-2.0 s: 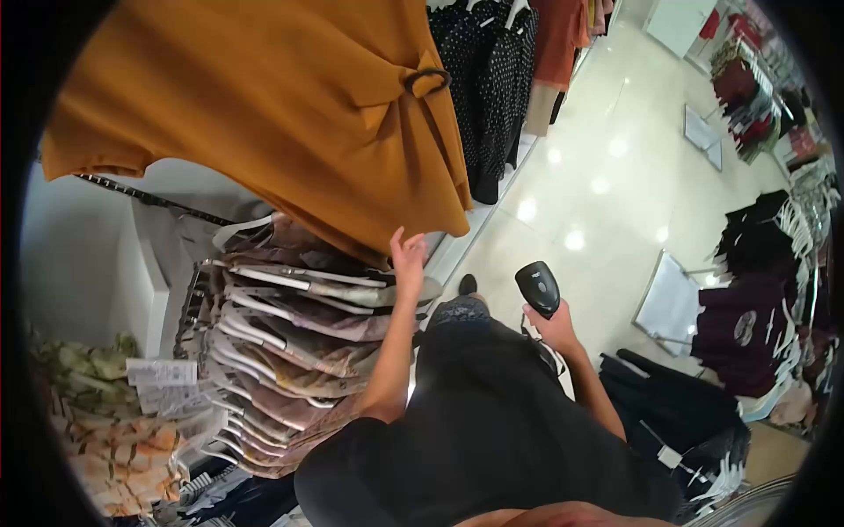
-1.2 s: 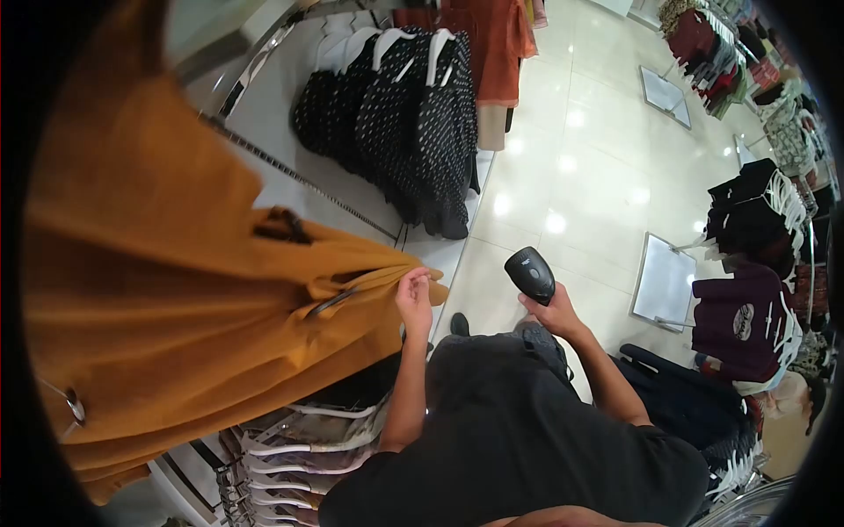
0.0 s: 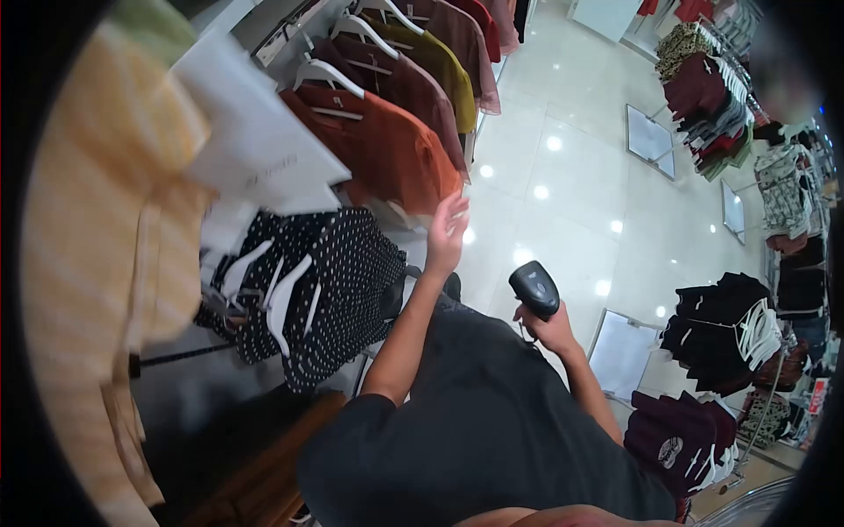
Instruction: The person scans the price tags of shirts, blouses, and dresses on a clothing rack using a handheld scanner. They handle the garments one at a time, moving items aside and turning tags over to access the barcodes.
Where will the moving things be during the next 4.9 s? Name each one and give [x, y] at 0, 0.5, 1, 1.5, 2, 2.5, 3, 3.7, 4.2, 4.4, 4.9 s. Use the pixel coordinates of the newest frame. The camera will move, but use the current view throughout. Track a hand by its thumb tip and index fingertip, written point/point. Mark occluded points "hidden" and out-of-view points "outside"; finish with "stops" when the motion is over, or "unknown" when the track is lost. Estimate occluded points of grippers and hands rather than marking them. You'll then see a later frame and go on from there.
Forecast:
black handheld barcode scanner: [534, 289] [485, 178] [491, 124] [574, 105] [573, 101] [490, 132] [471, 132] [460, 82] [466, 71] [467, 69] [476, 73]
burnt orange top: [389, 152] [367, 147] [375, 137] [383, 135] stops
dusty pink top: [415, 92] [415, 92] [419, 108] [441, 115] [420, 118] [425, 96] [420, 99] [415, 112] stops
mustard yellow top: [442, 66] [442, 66] [442, 66] [442, 66] [442, 66] [442, 66] [442, 66] [439, 54] stops
left hand: [465, 215]/[459, 195] [440, 173]/[406, 153] [434, 116]/[411, 106] [427, 114]/[407, 109] [409, 119]/[393, 122] [429, 113]/[409, 122] [421, 128]/[394, 137] [479, 112]/[462, 105] [417, 95]/[404, 95] [424, 97]/[424, 99] [429, 103]/[426, 105]
right hand: [521, 311]/[519, 311] [477, 199]/[472, 199] [497, 141]/[495, 143] [570, 115]/[568, 116] [570, 114]/[567, 114] [502, 146]/[501, 147] [476, 148]/[475, 149] [473, 93]/[465, 87] [482, 74]/[477, 72] [483, 71]/[478, 70] [492, 72]/[481, 71]

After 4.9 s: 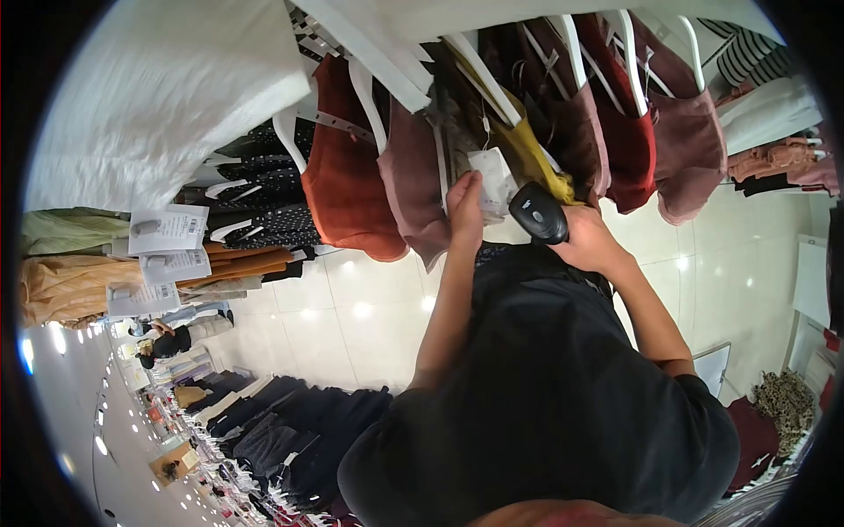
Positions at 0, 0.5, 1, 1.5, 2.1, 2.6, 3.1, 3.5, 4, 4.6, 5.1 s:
black handheld barcode scanner: [538, 213] [616, 201] [588, 207] [630, 257] [588, 324] [658, 309] [703, 278] [683, 219] [684, 193] [686, 192] [687, 201]
mustard yellow top: [527, 148] [526, 178] [479, 177] stops
dusty pink top: [583, 138] [585, 133] [583, 142] [555, 176] stops
red top: [629, 152] [629, 152] [629, 152] [629, 152] [629, 152] [629, 152] [621, 156] [593, 149] [582, 150] stops
dusty pink top with white tag: [686, 145] [686, 145] [686, 145] [686, 145] [686, 145] [686, 145] [686, 145] [686, 145] [664, 131] [699, 118] [693, 119]
left hand: [475, 175]/[482, 169] [589, 241]/[598, 230] [551, 144]/[524, 114] [559, 241]/[564, 229] [532, 324]/[536, 318] [617, 280]/[619, 272] [653, 190]/[643, 163] [635, 160]/[606, 132] [614, 126]/[600, 112] [608, 123]/[655, 123] [642, 152]/[633, 147]
right hand: [550, 236]/[549, 218] [593, 224]/[596, 206] [585, 231]/[593, 196] [614, 278]/[622, 258] [578, 346]/[582, 328] [654, 328]/[657, 304] [703, 296]/[701, 280] [683, 242]/[679, 227] [679, 216]/[675, 204] [684, 216]/[679, 199] [685, 223]/[683, 210]

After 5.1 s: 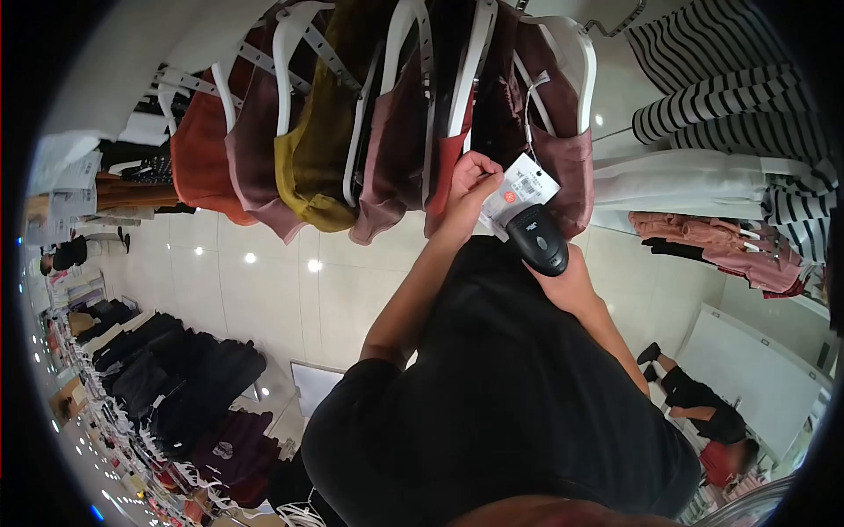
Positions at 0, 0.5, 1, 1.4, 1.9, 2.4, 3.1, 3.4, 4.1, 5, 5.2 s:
black handheld barcode scanner: [537, 240] [531, 247] [536, 253] [556, 266] [584, 294] [641, 336] [659, 361] [670, 346] [680, 289] [693, 358] [700, 350]
dusty pink top with white tag: [561, 158] [555, 171] [553, 176] [556, 191] [573, 189] [561, 199] stops
left hand: [500, 177]/[491, 169] [479, 193]/[472, 183] [455, 190]/[450, 183] [497, 195]/[493, 188] [538, 220]/[537, 220] [614, 265]/[611, 264] [715, 223]/[710, 187] [710, 208]/[703, 203] [685, 239]/[681, 237] [729, 255]/[735, 238] [729, 256]/[731, 242]
right hand: [525, 262]/[530, 248] [519, 268]/[522, 249] [525, 273]/[528, 257] [548, 289]/[557, 269] [573, 317]/[582, 293] [633, 351]/[636, 341] [651, 369]/[651, 364] [660, 356]/[662, 350] [671, 300]/[673, 290] [689, 361]/[688, 358] [697, 353]/[695, 350]

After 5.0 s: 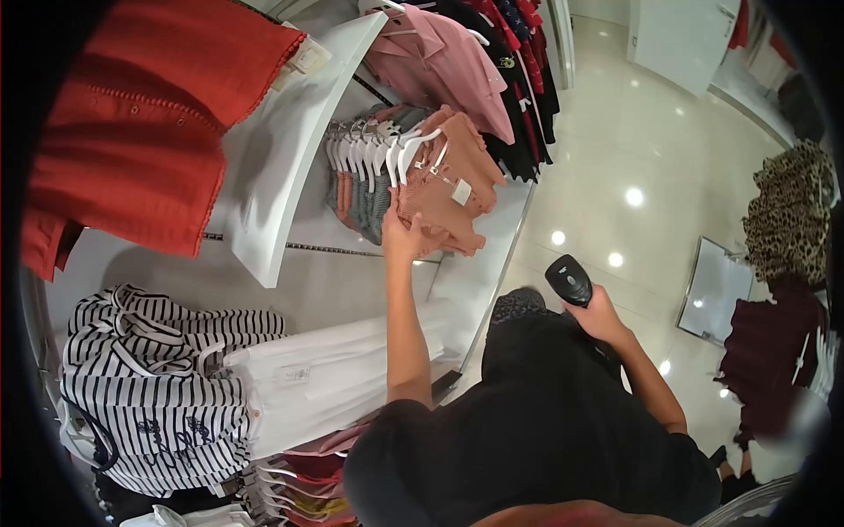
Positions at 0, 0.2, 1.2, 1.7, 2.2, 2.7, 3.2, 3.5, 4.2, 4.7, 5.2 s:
black handheld barcode scanner: [568, 281] [573, 245] [501, 128] [528, 112] [540, 132] [550, 155] [601, 217] [590, 208] [546, 117] [558, 104] [548, 115]
salmon ribbed blouse on hanger: [448, 184] [450, 183] [470, 149] [470, 153] [492, 157] [521, 193] [506, 230] [495, 232] [476, 165] [516, 168] [495, 182]
left hand: [417, 214]/[395, 201] [428, 197]/[412, 191] [424, 172]/[414, 176] [451, 163]/[442, 160] [496, 158]/[485, 168] [551, 218]/[551, 226] [549, 298]/[545, 293] [554, 294]/[549, 290] [536, 165]/[531, 174] [520, 145]/[520, 158] [455, 180]/[462, 203]
right hand: [562, 302]/[564, 292] [567, 264]/[569, 258] [514, 132]/[503, 131] [547, 120]/[506, 118] [565, 137]/[547, 142] [578, 171]/[560, 175] [616, 228]/[567, 242] [611, 225]/[581, 243] [563, 125]/[562, 130] [581, 107]/[572, 112] [568, 119]/[557, 122]

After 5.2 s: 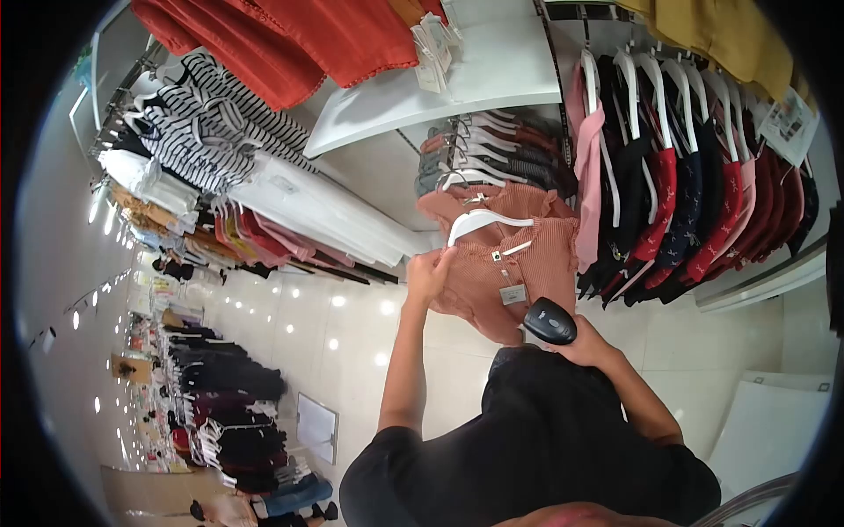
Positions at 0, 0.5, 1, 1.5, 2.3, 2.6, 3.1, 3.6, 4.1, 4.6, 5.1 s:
black handheld barcode scanner: [550, 321] [516, 305] [531, 314] [633, 332] [650, 314] [636, 274] [591, 249] [584, 228] [569, 202] [573, 217] [619, 261]
salmon ribbed blouse on hanger: [508, 274] [504, 248] [499, 230] [478, 225] stops
pink collared shirt: [587, 171] [587, 171] [587, 171] [587, 183] [613, 172] [611, 172] [611, 172] [605, 166] [600, 163] stops
left hand: [454, 249]/[444, 261] [453, 219]/[447, 227] [439, 206]/[433, 193] [588, 217]/[567, 185] [649, 233]/[637, 193] [581, 183]/[580, 171] [580, 162]/[584, 170] [566, 172]/[565, 177] [560, 170]/[544, 174] [528, 171]/[518, 183] [586, 262]/[583, 270]
right hand: [546, 345]/[545, 332] [503, 324]/[505, 321] [511, 331]/[517, 329] [612, 345]/[613, 342] [630, 318]/[629, 319] [611, 277]/[613, 274] [563, 255]/[572, 247] [562, 234]/[567, 224] [550, 211]/[555, 211] [555, 230]/[560, 231] [603, 277]/[605, 268]

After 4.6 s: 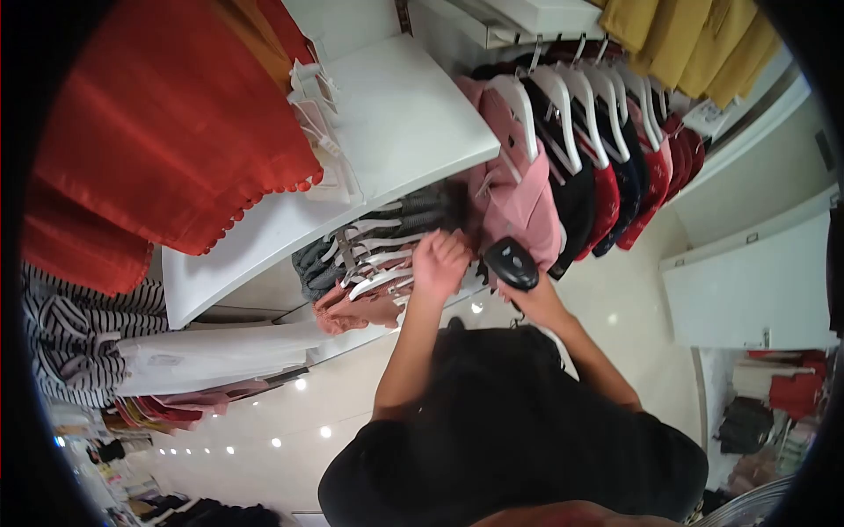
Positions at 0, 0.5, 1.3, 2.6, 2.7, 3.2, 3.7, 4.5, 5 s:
black handheld barcode scanner: [510, 263] [573, 285] [650, 314] [602, 275] [592, 274] [548, 233] [571, 216] [590, 215] [609, 234]
pink collared shirt: [517, 191] [517, 191] [517, 191] [499, 198] [487, 196] [475, 195] [451, 213] stops
black shirt: [571, 198] [571, 198] [571, 198] [571, 198] [571, 198] [559, 174] [572, 165] [586, 167] [542, 184]
left hand: [437, 231]/[433, 250] [534, 296]/[535, 304] [593, 326]/[595, 314] [547, 249]/[538, 228] [534, 258]/[518, 226] [525, 178]/[511, 163] [517, 185]/[537, 176] [542, 202]/[537, 184] [538, 227]/[510, 214]
right hand: [499, 286]/[501, 283] [566, 308]/[562, 298] [641, 333]/[641, 331] [575, 287]/[574, 270] [565, 284]/[565, 262] [535, 248]/[535, 204] [568, 236]/[562, 205] [594, 236]/[584, 224] [612, 250]/[604, 228]

